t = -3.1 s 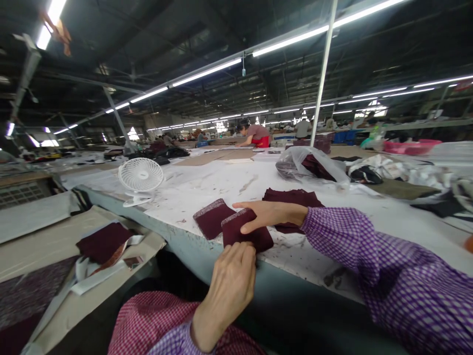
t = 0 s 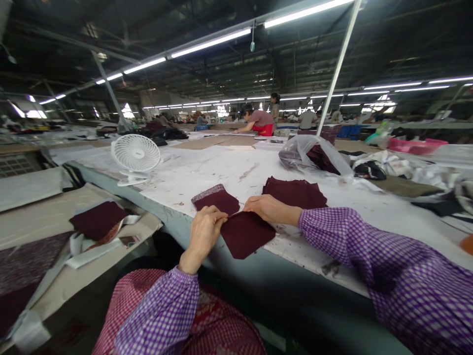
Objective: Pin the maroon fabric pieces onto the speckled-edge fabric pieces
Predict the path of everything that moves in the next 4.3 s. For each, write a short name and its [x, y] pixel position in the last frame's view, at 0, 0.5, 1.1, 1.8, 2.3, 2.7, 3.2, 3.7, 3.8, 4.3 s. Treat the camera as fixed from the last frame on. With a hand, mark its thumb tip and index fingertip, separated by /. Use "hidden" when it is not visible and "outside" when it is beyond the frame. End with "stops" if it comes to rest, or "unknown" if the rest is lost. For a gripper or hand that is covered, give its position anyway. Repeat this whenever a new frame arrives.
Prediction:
maroon fabric piece: [247, 234] [244, 236] [244, 237] [243, 234] [266, 198] [287, 197] [300, 191] stops
maroon fabric piece with wide speckled edge: [215, 200] [215, 200] [215, 200] [215, 200] [219, 200] [215, 197] [210, 203] [158, 195] [191, 214] [218, 212]
left hand: [225, 217]/[229, 217] [223, 218]/[226, 220] [216, 219]/[219, 222] [210, 215]/[216, 212] [224, 214]/[220, 219] [224, 210]/[227, 213] [198, 201]/[204, 201] [157, 205]/[156, 202] [169, 204]/[167, 203] [201, 215]/[202, 208]
right hand: [250, 209]/[244, 215] [252, 212]/[236, 216] [247, 211]/[225, 217] [236, 217]/[223, 211] [255, 187]/[253, 184] [285, 182]/[280, 174] [218, 208]/[220, 205] [218, 209]/[219, 204] [222, 206]/[220, 204] [231, 191]/[214, 225]

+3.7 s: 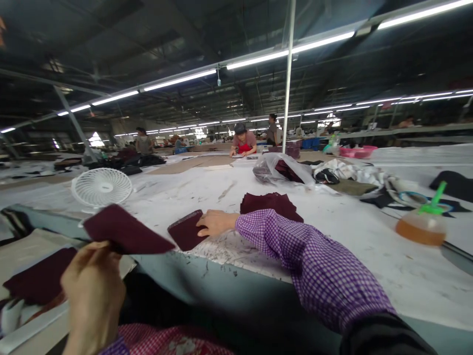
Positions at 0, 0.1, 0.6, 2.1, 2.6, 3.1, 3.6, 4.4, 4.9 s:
maroon fabric piece with wide speckled edge: [126, 233] [166, 247] [189, 241] [254, 213] [254, 210] [264, 212] [270, 203] stops
maroon fabric piece: hidden hidden hidden [217, 270] [216, 269] [219, 267] [225, 263] [232, 257] [232, 258]
left hand: [127, 244]/[126, 240] [140, 240]/[139, 239] [176, 246]/[178, 238] [210, 237]/[209, 235] [210, 237]/[208, 235] [211, 235]/[212, 234] [216, 230]/[217, 227] [222, 231]/[226, 233] [222, 230]/[226, 230]
right hand: [198, 235]/[199, 229] [201, 231]/[200, 229] [206, 215]/[191, 254] [245, 196]/[238, 196] [249, 192]/[244, 191] [265, 196]/[261, 195] [229, 232]/[217, 222] [234, 221]/[233, 225] [233, 225]/[233, 227]

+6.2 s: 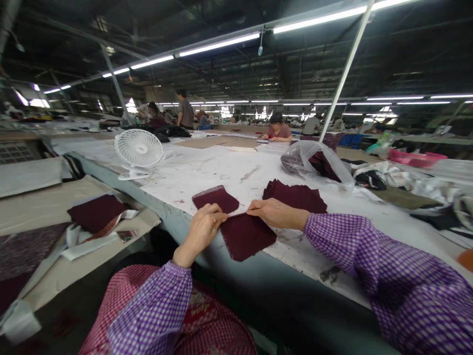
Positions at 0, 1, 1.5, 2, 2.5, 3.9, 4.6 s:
maroon fabric piece: [247, 236] [244, 238] [244, 238] [245, 237] [246, 235] [300, 194] [300, 194]
maroon fabric piece: [215, 199] [215, 199] [215, 199] [215, 199] [215, 199] hidden [204, 196]
left hand: [227, 217]/[230, 219] [222, 213]/[226, 217] [219, 217]/[222, 222] [216, 211]/[221, 210] [216, 217]/[219, 213] unknown
right hand: [258, 214]/[248, 217] [252, 213]/[231, 216] [251, 213]/[227, 216] [240, 219]/[224, 215] [242, 222]/[238, 215] [215, 207]/[217, 202] [207, 187]/[203, 182]

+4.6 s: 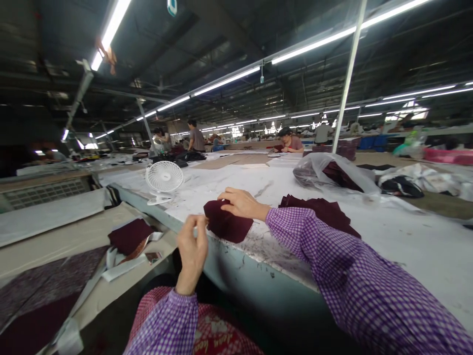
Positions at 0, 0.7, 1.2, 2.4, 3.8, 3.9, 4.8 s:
maroon fabric piece: [220, 216] [260, 164] hidden hidden hidden hidden hidden
maroon fabric piece: [236, 231] [236, 225] [238, 250] [263, 254] [263, 254] [263, 255] [255, 255]
left hand: [205, 216]/[210, 218] [232, 232]/[233, 225] [225, 227]/[228, 223] [252, 231]/[259, 230] [252, 228]/[259, 233] [252, 229]/[259, 232] [233, 230]/[236, 227]
right hand: [222, 206]/[218, 202] [257, 158]/[258, 162] [242, 243]/[229, 235] [268, 221]/[264, 225] [271, 224]/[263, 225] [268, 226]/[259, 228] [269, 231]/[252, 233]

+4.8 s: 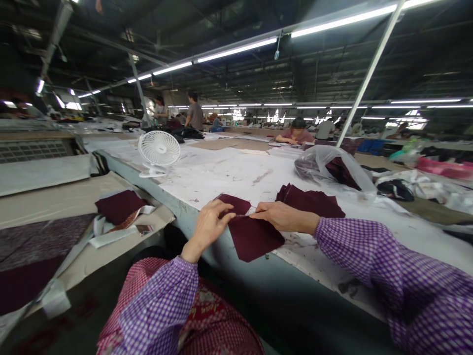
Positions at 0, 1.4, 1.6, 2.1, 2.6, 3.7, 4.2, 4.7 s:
maroon fabric piece: [254, 238] [255, 237] [257, 236] [312, 204] [325, 196] stops
maroon fabric piece: [234, 204] [234, 204] [234, 204] [234, 204] [230, 200] [263, 225] stops
left hand: [230, 212]/[233, 210] [223, 211]/[227, 209] [230, 213]/[229, 212] [231, 213]/[232, 216] [231, 213]/[235, 214] [248, 210]/[252, 210] [247, 209]/[249, 203] [247, 208]/[250, 205]
right hand: [266, 217]/[248, 217] [249, 220]/[237, 213] [254, 215]/[251, 213] [307, 188]/[301, 184] [283, 175]/[279, 175] [261, 206]/[253, 203] [258, 205]/[250, 199] [260, 198]/[255, 200]

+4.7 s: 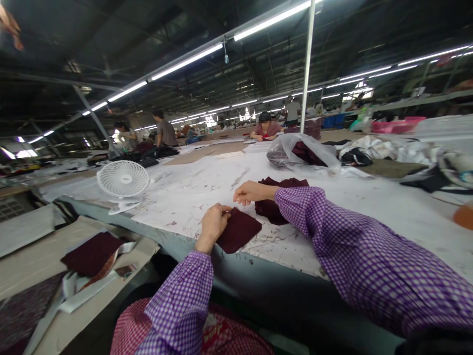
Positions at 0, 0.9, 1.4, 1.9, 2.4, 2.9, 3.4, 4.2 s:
left hand: [228, 214]/[232, 210] [227, 213]/[233, 210] [229, 214]/[236, 213] [215, 223]/[222, 221] [215, 223]/[221, 223] [204, 224]/[207, 223] [209, 225]/[213, 231] [206, 225]/[209, 217]
right hand: [239, 201]/[235, 204] [238, 207]/[237, 209] [244, 203]/[235, 206] [242, 210]/[238, 215] [243, 212]/[229, 217] [236, 213]/[221, 221] [235, 212]/[219, 221] [233, 217]/[214, 225]

